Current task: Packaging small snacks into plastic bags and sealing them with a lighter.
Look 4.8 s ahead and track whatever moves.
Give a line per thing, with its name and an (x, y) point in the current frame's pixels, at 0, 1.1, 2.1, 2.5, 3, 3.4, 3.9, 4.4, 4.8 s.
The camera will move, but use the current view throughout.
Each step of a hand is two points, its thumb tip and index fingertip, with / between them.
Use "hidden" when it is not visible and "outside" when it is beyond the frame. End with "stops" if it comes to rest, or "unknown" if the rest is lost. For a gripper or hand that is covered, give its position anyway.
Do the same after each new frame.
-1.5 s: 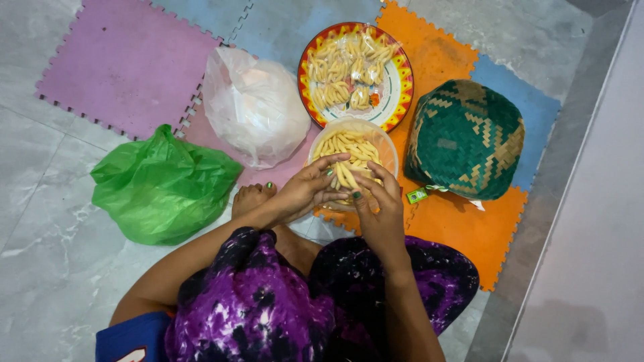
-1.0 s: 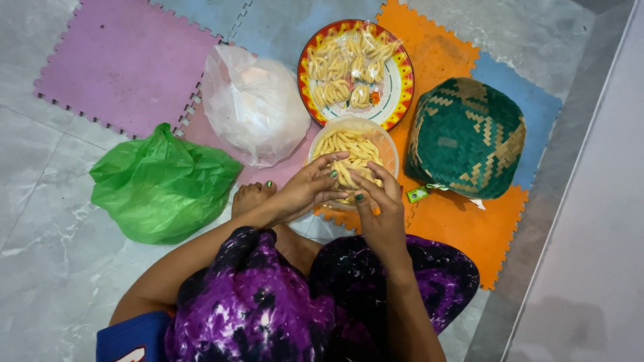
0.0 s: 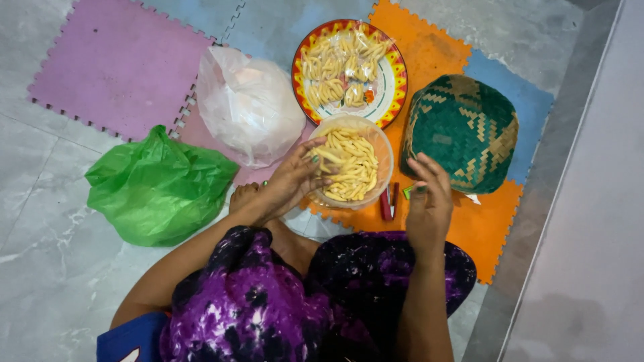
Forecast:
small clear bag of snack sticks: (327, 159) (315, 150) (317, 152) (317, 153) (327, 158) (329, 164) (332, 168) stops
yellow snack stick: hidden hidden hidden (366, 175) (375, 166) (354, 173) (354, 170) (347, 165) (348, 167)
left hand: (317, 159)/(323, 139) (302, 146)/(310, 129) (306, 150)/(313, 131) (305, 150)/(313, 131) (316, 162)/(321, 138) (322, 168)/(328, 140) (324, 171)/(331, 143) (329, 176)/(336, 147) (326, 171)/(334, 144)
right hand: (421, 183)/(409, 157) (360, 173)/(359, 163) (351, 177)/(355, 174) (360, 173)/(361, 171) (381, 174)/(382, 166) (364, 180)/(366, 173) (362, 178)/(364, 171) (356, 176)/(359, 170) (365, 171)/(352, 165)

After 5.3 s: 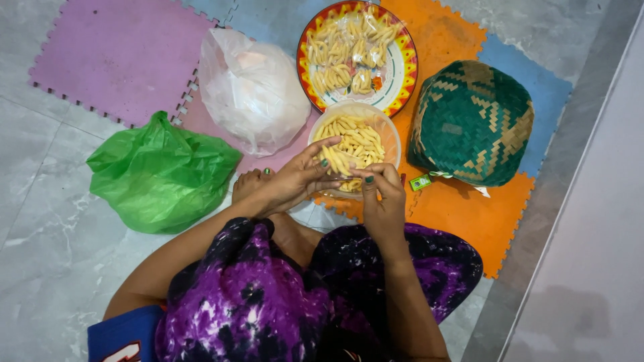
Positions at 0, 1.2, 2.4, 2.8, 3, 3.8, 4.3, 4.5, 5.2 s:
small clear bag of snack sticks: (338, 161) (336, 162) (348, 175) (348, 173) (350, 170) (352, 169) (348, 173) (347, 174) (342, 173)
left hand: (329, 161)/(337, 137) (330, 161)/(340, 140) (342, 174)/(353, 165) (343, 165)/(349, 160) (343, 161)/(349, 158) (343, 162)/(349, 157) (341, 163)/(345, 160) (340, 165)/(344, 161) (334, 162)/(341, 160)
right hand: (370, 173)/(350, 168) (353, 178)/(343, 164) (357, 174)/(350, 176) (345, 184)/(346, 171) (349, 181)/(352, 169) (352, 179)/(350, 175) (356, 180)/(356, 177) (356, 181)/(358, 180) (388, 195)/(407, 185)

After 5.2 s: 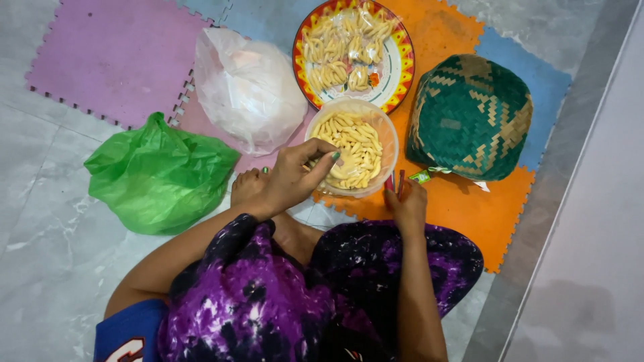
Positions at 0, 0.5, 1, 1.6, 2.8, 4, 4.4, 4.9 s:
small clear bag of snack sticks: (340, 167) (343, 170) (349, 176) (351, 178) (354, 171) (352, 177) (352, 177) (356, 169)
red stapler: (394, 184) (396, 179) (420, 177) (380, 177) (390, 176) (377, 177) (378, 178) (391, 177)
left hand: (332, 156)/(339, 154) (334, 161)/(340, 159) (342, 168)/(348, 165) (351, 168)/(346, 168) (347, 160)/(347, 157) (355, 167)/(355, 163) (355, 166)/(356, 163) (349, 157)/(355, 152)
right hand: (387, 189)/(406, 179) (385, 184)/(404, 173) (410, 194)/(422, 164) (357, 190)/(364, 158) (363, 192)/(383, 152) (357, 188)/(364, 163) (357, 187)/(364, 164) (367, 196)/(377, 152)

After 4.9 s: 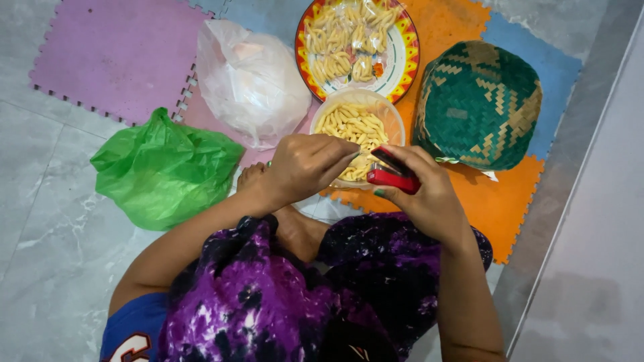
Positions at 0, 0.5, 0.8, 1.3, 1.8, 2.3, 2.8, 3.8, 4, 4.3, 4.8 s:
small clear bag of snack sticks: (358, 165) (360, 164) (360, 165) (354, 165) (356, 165) (350, 160) (350, 149) (355, 163) (354, 163) (354, 162) (347, 139)
red stapler: (393, 174) (389, 172) (399, 175) (404, 174) (407, 174) (403, 174) (397, 162) (382, 171) (381, 170) (382, 169) (436, 167)
left hand: (352, 153)/(357, 147) (352, 154)/(356, 150) (353, 156)/(360, 149) (361, 173)/(367, 139) (360, 167)/(367, 160) (359, 160)/(364, 154) (355, 144)/(359, 141) (364, 153)/(366, 152) (363, 153)/(365, 152) (362, 151)/(364, 151) (343, 123)/(355, 122)
right hand: (370, 192)/(381, 148) (375, 191)/(379, 148) (373, 177)/(390, 134) (377, 172)/(398, 133) (377, 173)/(397, 137) (375, 167)/(394, 143) (372, 156)/(388, 130) (360, 183)/(369, 150) (360, 181)/(368, 153) (362, 178)/(368, 156) (418, 159)/(439, 141)

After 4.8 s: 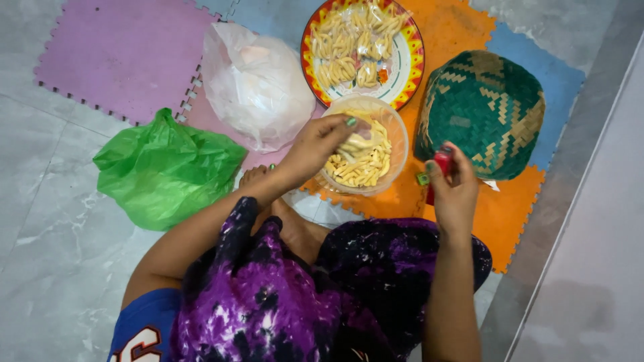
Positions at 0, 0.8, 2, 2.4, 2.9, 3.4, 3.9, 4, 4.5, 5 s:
small clear bag of snack sticks: (354, 142) (361, 136) (367, 141) (413, 83) (395, 62) stops
red stapler: (439, 171) (404, 181) stops
left hand: (351, 126)/(362, 126) (354, 146)/(362, 122) (353, 154)/(369, 120) (344, 145)/(355, 110) (317, 146)/(332, 128) (309, 148)/(322, 132) (307, 145)/(320, 132) (304, 143)/(316, 128) (259, 88)/(261, 80) (274, 95)/(262, 82)
right hand: (422, 163)/(443, 145) (412, 170)/(429, 154) (373, 149)/(380, 136) (425, 85)/(430, 77) (404, 59)/(411, 50) (400, 64)/(402, 51) (407, 62)/(412, 43) (416, 67)/(420, 48) (366, 178)/(363, 174) (346, 183)/(342, 176)

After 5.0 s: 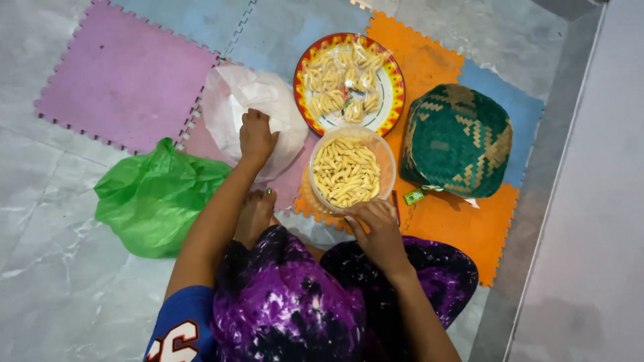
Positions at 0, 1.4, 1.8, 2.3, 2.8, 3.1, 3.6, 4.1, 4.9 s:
small empty clear plastic bag: hidden (367, 193) (367, 196) (372, 189) (379, 192) (379, 186) (377, 184) (376, 188) (359, 171)
left hand: (278, 133)/(267, 122) (360, 191)/(346, 187) (370, 192)/(360, 183) (363, 174)/(368, 183) (384, 185)/(388, 141) (374, 183)/(387, 145) (368, 179)/(382, 144) (374, 190)/(379, 142) (345, 165)/(350, 132)
right hand: (347, 218)/(343, 212) (374, 199)/(382, 185) (373, 203)/(368, 197) (368, 210)/(373, 174) (374, 209)/(366, 177) (362, 210)/(378, 167) (380, 204)/(380, 167) (389, 199)/(364, 181) (401, 190)/(395, 178)

